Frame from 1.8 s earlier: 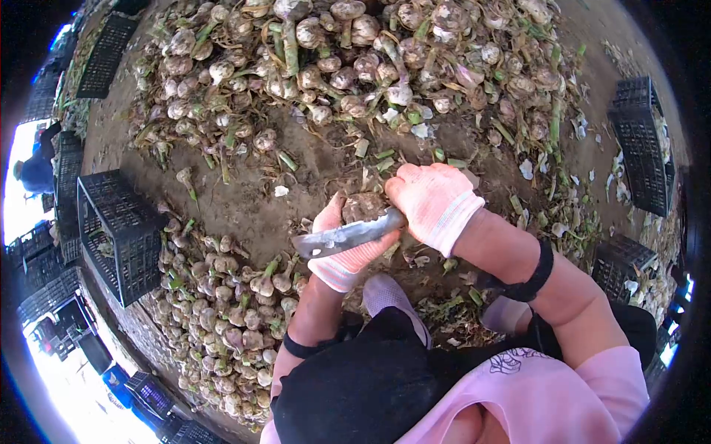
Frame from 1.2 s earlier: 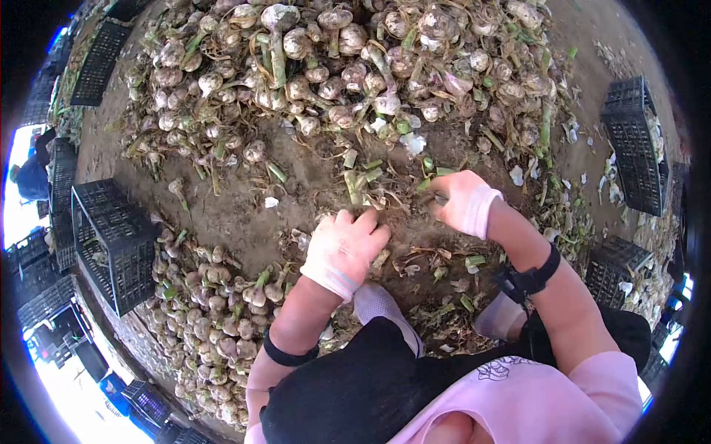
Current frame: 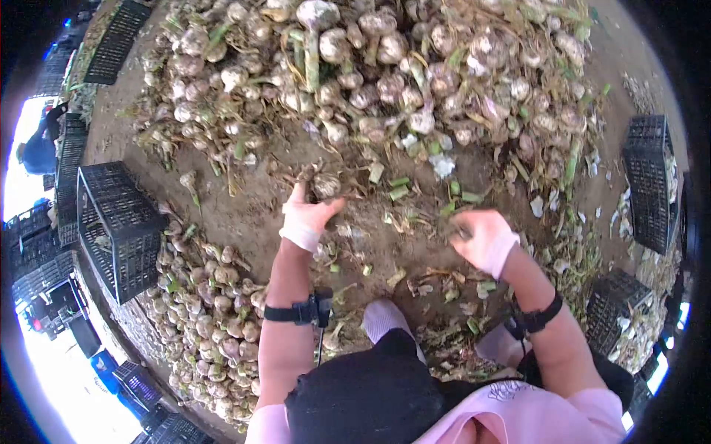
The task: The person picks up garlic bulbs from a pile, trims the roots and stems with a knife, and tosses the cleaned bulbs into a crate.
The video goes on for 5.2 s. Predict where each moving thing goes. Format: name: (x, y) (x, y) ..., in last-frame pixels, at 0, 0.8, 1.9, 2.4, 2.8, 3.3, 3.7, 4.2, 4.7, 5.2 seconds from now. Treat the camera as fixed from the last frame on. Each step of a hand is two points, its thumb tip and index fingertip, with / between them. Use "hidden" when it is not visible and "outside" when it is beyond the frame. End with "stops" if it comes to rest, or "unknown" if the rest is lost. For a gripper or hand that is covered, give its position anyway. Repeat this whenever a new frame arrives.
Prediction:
metal knife: (444, 225) (449, 189) (446, 239) (450, 234) (428, 227) (437, 226) (429, 239) (430, 218) (442, 213) (421, 206)
round garlic bulb: (325, 185) (405, 272) hidden hidden hidden hidden hidden hidden hidden hidden
bunch of dry garlic scraps: hidden hidden (323, 167) (332, 180) (137, 221) hidden hidden hidden hidden hidden
large garlic bulb with green stem: hidden hidden hidden hidden hidden hidden (305, 121) (333, 173) (346, 171) (346, 178)
left hand: (341, 199)/(321, 169) (421, 301)/(407, 253) (319, 187)/(309, 146) (347, 192)/(325, 167) (139, 222)/(135, 211) (311, 109)/(270, 87) (328, 140)/(280, 116) (332, 199)/(298, 189) (344, 197)/(330, 144) (362, 205)/(325, 159)
right hand: (453, 236)/(454, 228) (463, 204)/(468, 198) (451, 246)/(451, 239) (448, 247)/(451, 233) (431, 244)/(439, 225) (439, 249)/(449, 238) (426, 257)/(435, 248) (435, 248)/(442, 235) (447, 232)/(451, 218) (456, 224)/(457, 209)

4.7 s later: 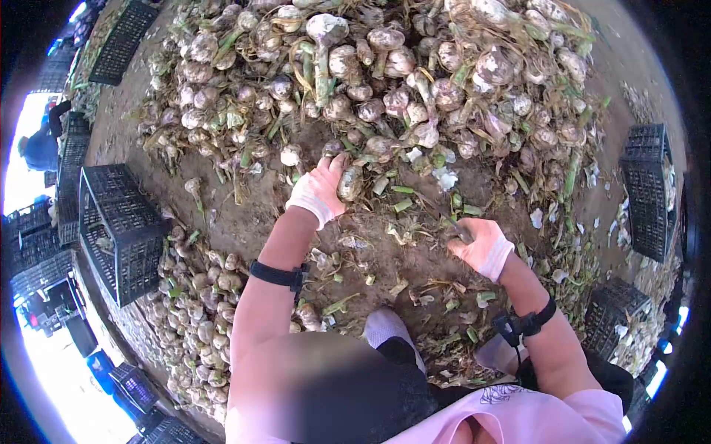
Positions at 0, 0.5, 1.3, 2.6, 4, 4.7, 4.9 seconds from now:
metal knife: (444, 225) (425, 219) (437, 219) (389, 282) hidden (457, 215) (476, 206)
large garlic bulb with green stem: (351, 183) (353, 190) (405, 245) (405, 262) (400, 276) hidden hidden
left hand: (349, 209)/(336, 155) (368, 218)/(332, 172) (408, 268)/(399, 218) (420, 311)/(410, 236) (397, 309)/(415, 295) (315, 237)/(289, 229) (329, 245)/(320, 238)
right hand: (449, 244)/(453, 230) (459, 237)/(459, 222) (464, 240)/(466, 232) (446, 251)/(444, 244) (487, 253)/(487, 243) (457, 246)/(454, 240) (474, 235)/(472, 223)

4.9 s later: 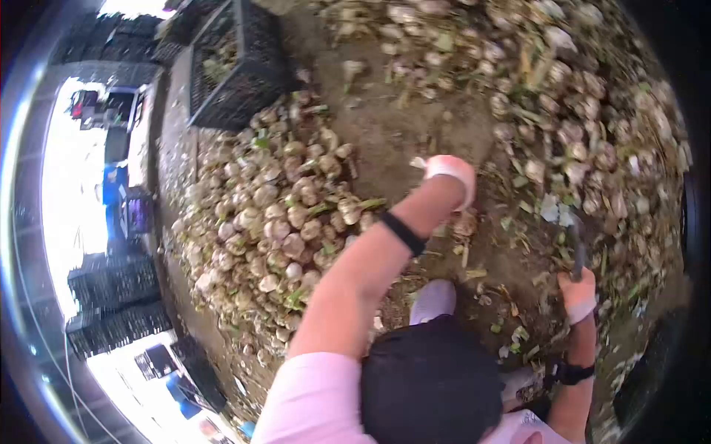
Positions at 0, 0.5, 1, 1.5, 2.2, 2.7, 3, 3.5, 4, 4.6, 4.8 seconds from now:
metal knife: (578, 250) (519, 234) (480, 237) (555, 215) (548, 234) (542, 228) (546, 227) (535, 239) (500, 213) (583, 243) (547, 249)
pale garlic bulb: (463, 223) (470, 209) (500, 230) (502, 204) hidden hidden hidden hidden hidden hidden hidden
bunch of dry garlic roots and leaves: hidden hidden hidden hidden (454, 215) (311, 76) hidden hidden hidden hidden hidden
purplish garlic bulb: (503, 133) (503, 133) (503, 133) (503, 133) (503, 133) (503, 133) (504, 131) (491, 159) (512, 197) (521, 230) (529, 242)
left hand: (461, 195)/(453, 184) (464, 185)/(478, 194) (512, 236)/(510, 227) (517, 228)/(509, 179) (452, 226)/(437, 196) (322, 85)/(331, 79) (503, 136)/(473, 121) (487, 170)/(481, 147) (513, 193)/(513, 186) (530, 262)/(533, 229) (507, 262)/(536, 252)
right hand: (563, 271)/(566, 262) (541, 262)/(542, 251) (532, 244)/(532, 237) (539, 250)/(536, 242) (528, 265)/(529, 262) (529, 252)/(536, 251) (532, 250)/(536, 252) (542, 253)/(544, 250) (537, 239)/(540, 231) (572, 250)/(573, 242) (551, 262)/(552, 251)

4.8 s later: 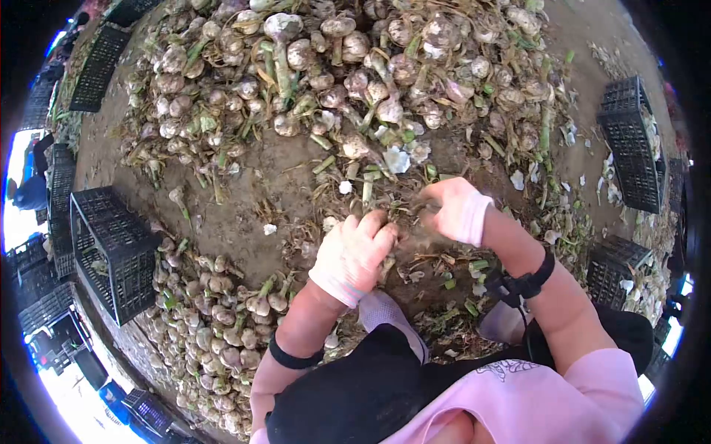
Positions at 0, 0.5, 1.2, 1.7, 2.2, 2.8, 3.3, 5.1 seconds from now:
metal knife: (411, 205) (435, 175) (447, 183) (396, 197) (343, 245) (415, 203) (452, 187) (345, 202)
cream garlic bulb: (355, 147) (355, 147) (340, 175) (333, 205) (357, 221) (385, 226) hidden hidden
left hand: (375, 257)/(390, 228) (238, 289)/(219, 269) (344, 198)/(350, 171) (356, 212)/(330, 188) (390, 238)/(366, 203) (385, 254)/(397, 220) (271, 293)/(261, 279) (373, 246)/(360, 218)
right hand: (423, 214)/(420, 199) (438, 216)/(440, 210) (448, 219)/(451, 209) (430, 207)/(430, 196) (394, 215)/(393, 209) (431, 211)/(427, 203) (452, 201)/(451, 187) (403, 198)/(402, 189)

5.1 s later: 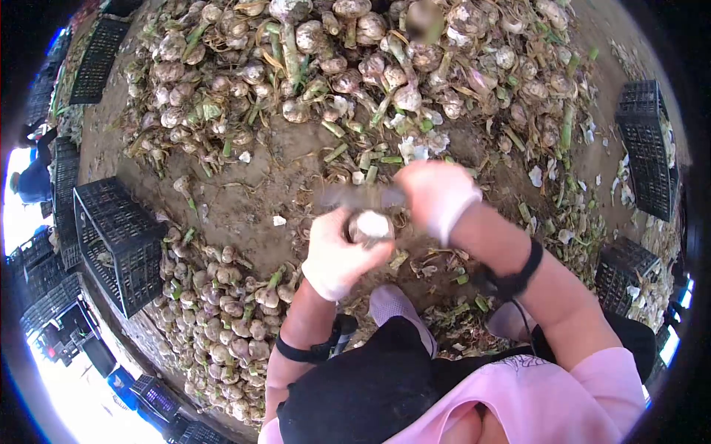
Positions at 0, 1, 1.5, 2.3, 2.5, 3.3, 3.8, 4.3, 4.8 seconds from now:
metal knife: (359, 196) (457, 185) (458, 221) (346, 240) (357, 242) (397, 204) (455, 202) (451, 229) (428, 210)
brownish garlic bulb: (295, 110) (295, 110) (277, 91) (359, 210) (372, 219) (398, 229) hidden hidden hidden
left hand: (390, 248)/(376, 217) (228, 299)/(209, 281) (282, 121)/(280, 101) (350, 208)/(359, 191) (360, 211)/(384, 196) (404, 261)/(417, 245) (220, 306)/(195, 301) (257, 142)/(242, 148) (307, 209)/(276, 200)
right hand: (421, 194)/(420, 184) (451, 194)/(452, 186) (457, 226)/(459, 218) (398, 211)/(398, 205) (407, 208)/(407, 202) (440, 217)/(435, 206) (453, 212)/(454, 203) (451, 237)/(455, 228) (433, 218)/(435, 206)

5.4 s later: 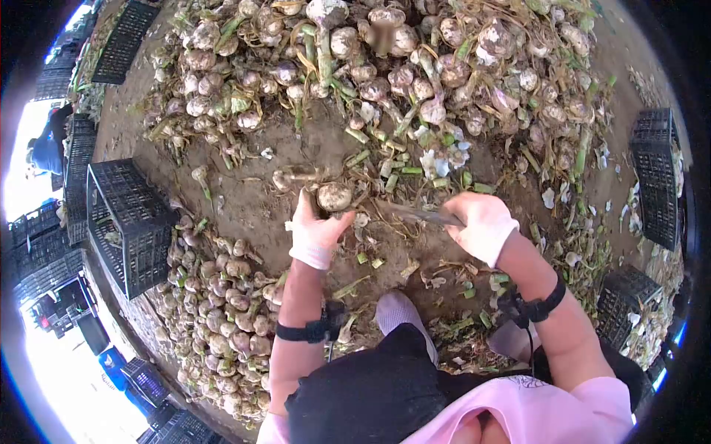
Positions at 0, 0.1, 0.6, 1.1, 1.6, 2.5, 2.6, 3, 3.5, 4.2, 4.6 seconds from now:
metal knife: (420, 214) (399, 221) (365, 259) (450, 218) (463, 203) (388, 224) (366, 240) (368, 259) (449, 215) (457, 196) (456, 224)
garlic bulb with green stem: (334, 196) (344, 206) (385, 239) (408, 233) hidden hidden hidden hidden hidden hidden hidden
garlic bulb with dry stem: (282, 179) (282, 179) (282, 179) (282, 179) (282, 179) (345, 212) (360, 220) (391, 236) (377, 249) hidden hidden
left hand: (353, 209)/(327, 183) (369, 221)/(338, 189) (406, 251)/(396, 216) (409, 269)/(428, 247) (255, 287)/(236, 281) (369, 230)/(345, 190) (387, 234)/(365, 199) (417, 254)/(396, 215) (398, 262)/(383, 214) (238, 293)/(214, 269) (267, 126)/(230, 121)
right hand: (449, 226)/(448, 215) (440, 225)/(440, 216) (423, 229)/(420, 220) (461, 235)/(459, 221) (463, 229)/(469, 215) (434, 223)/(435, 214) (419, 225)/(422, 218) (425, 232)/(424, 225) (453, 219)/(455, 209) (451, 229)/(458, 220) (454, 245)/(462, 234)

